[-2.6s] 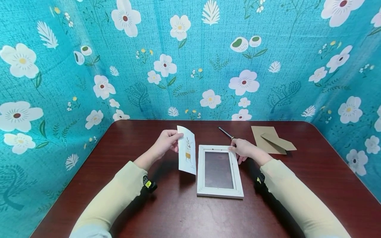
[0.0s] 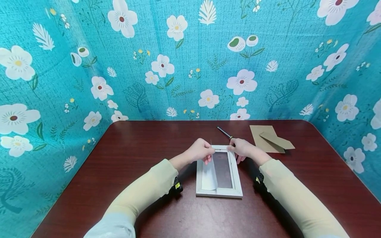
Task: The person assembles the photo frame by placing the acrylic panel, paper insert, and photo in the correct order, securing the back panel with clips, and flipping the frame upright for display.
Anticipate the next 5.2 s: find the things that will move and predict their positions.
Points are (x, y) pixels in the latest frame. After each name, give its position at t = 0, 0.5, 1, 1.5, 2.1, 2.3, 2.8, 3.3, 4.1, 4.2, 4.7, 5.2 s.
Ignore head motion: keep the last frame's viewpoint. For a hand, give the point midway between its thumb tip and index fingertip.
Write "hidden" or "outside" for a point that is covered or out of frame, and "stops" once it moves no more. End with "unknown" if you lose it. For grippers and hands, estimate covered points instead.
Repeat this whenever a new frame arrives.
left hand: (216, 155) (221, 159) (224, 161) (227, 162) (229, 163) (228, 166) (224, 157) (203, 140) (204, 150) stops
right hand: (232, 149) (232, 149) (232, 148) (232, 149) (232, 149) (232, 149) (232, 148) (232, 148) (230, 148) (230, 147) (235, 143) (259, 130)

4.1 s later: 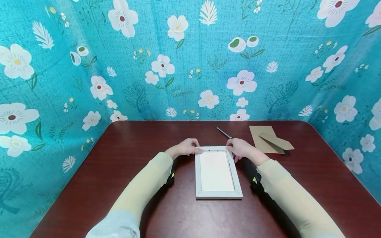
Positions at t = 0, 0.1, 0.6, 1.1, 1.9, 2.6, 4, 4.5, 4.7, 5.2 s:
brown back panel with stand: (267, 139) (267, 139) (267, 139) (267, 139) (267, 140) (267, 140) (260, 132) (249, 132) (246, 132) (236, 139)
right hand: (230, 148) (230, 148) (235, 143) (259, 130) (274, 137) (273, 141) (267, 133) (255, 133) (252, 133) (241, 140)

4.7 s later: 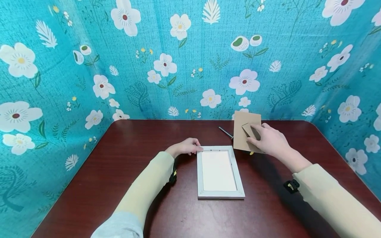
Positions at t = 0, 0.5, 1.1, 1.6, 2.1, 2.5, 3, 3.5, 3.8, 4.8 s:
brown back panel with stand: (248, 132) (239, 138) (228, 152) (223, 165) (220, 170) stops
right hand: (254, 133) (243, 140) (233, 154) (228, 166) (224, 171) stops

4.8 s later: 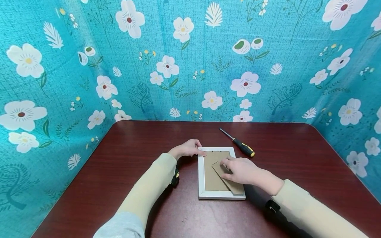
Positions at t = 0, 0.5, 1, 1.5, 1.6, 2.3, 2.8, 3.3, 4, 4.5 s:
black and yellow screwdriver: (238, 143) (238, 143) (238, 143) (238, 143) (238, 143) (237, 141) (238, 142) (239, 141) (252, 138) (257, 150)
right hand: (225, 172) (225, 172) (228, 161) (238, 142) (239, 139) (242, 141) (241, 143) (244, 143) (254, 138) (258, 152)

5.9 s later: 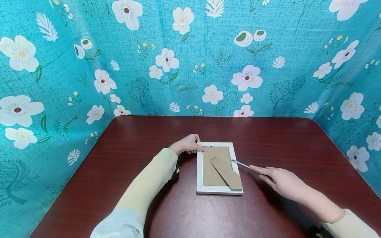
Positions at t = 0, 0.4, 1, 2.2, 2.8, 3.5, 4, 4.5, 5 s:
black and yellow screwdriver: (258, 170) (257, 170) (257, 169) (254, 169) (251, 168) (251, 159) (245, 150) (235, 150) (233, 152)
right hand: (258, 173) (258, 174) (258, 173) (254, 173) (254, 174) (252, 162) (244, 151) (235, 151) (232, 153)

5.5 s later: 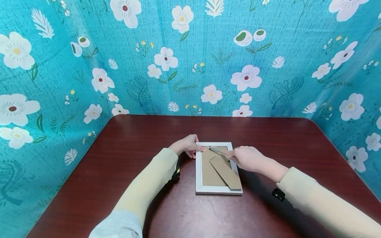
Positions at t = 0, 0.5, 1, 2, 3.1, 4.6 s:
black and yellow screwdriver: (231, 156) (232, 154) (231, 156) (235, 154) (228, 168) (228, 168)
right hand: (230, 156) (230, 154) (231, 156) (234, 155) (227, 169) (228, 169)

